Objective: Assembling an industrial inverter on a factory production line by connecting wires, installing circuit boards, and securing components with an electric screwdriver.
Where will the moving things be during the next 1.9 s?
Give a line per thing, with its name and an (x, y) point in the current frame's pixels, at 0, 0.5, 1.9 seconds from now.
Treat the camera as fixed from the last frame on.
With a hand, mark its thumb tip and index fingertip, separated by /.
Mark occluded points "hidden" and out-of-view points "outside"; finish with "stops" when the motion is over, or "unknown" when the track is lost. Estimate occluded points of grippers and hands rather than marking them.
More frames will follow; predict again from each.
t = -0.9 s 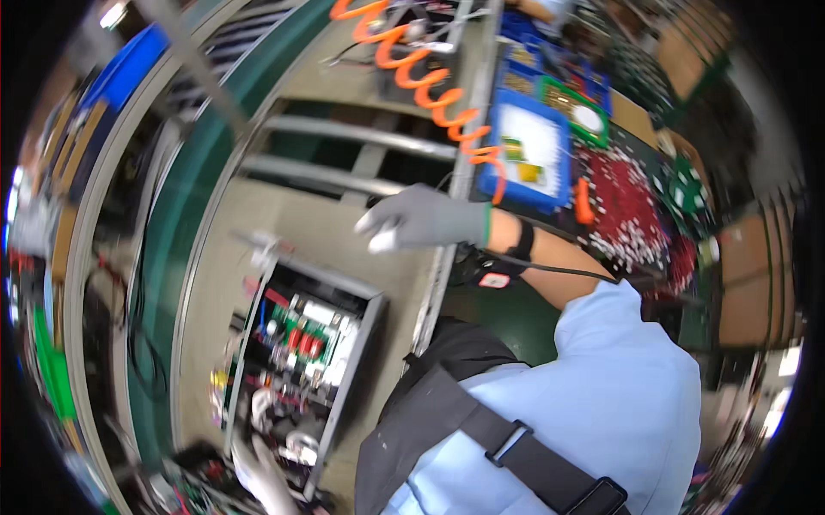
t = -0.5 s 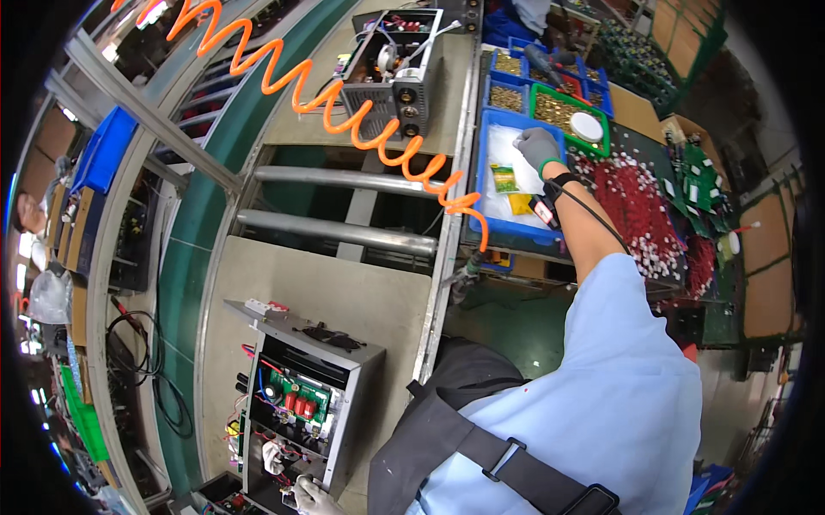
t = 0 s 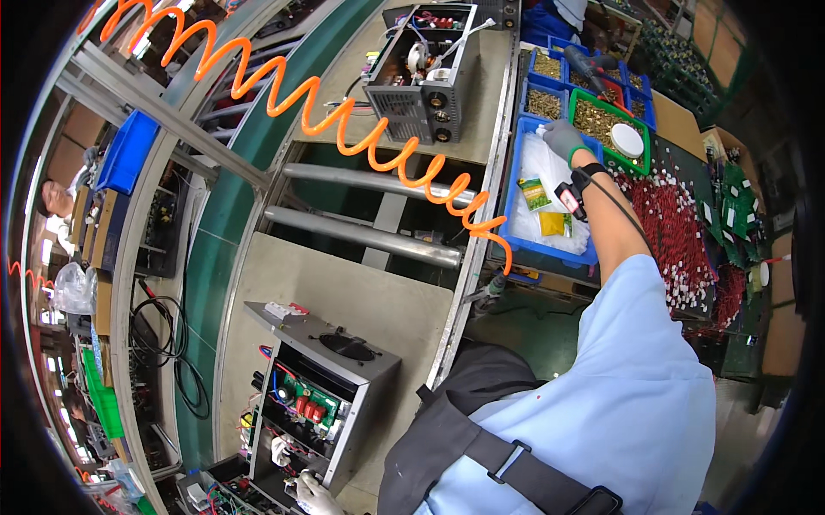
white plastic cable ties: (541, 131) (513, 88) (317, 438)
left hand: (305, 475)/(308, 474) (305, 475)/(285, 463) (275, 432)/(273, 429)
right hand: (541, 135)/(542, 131) (528, 126)/(511, 109) (307, 419)/(317, 419)

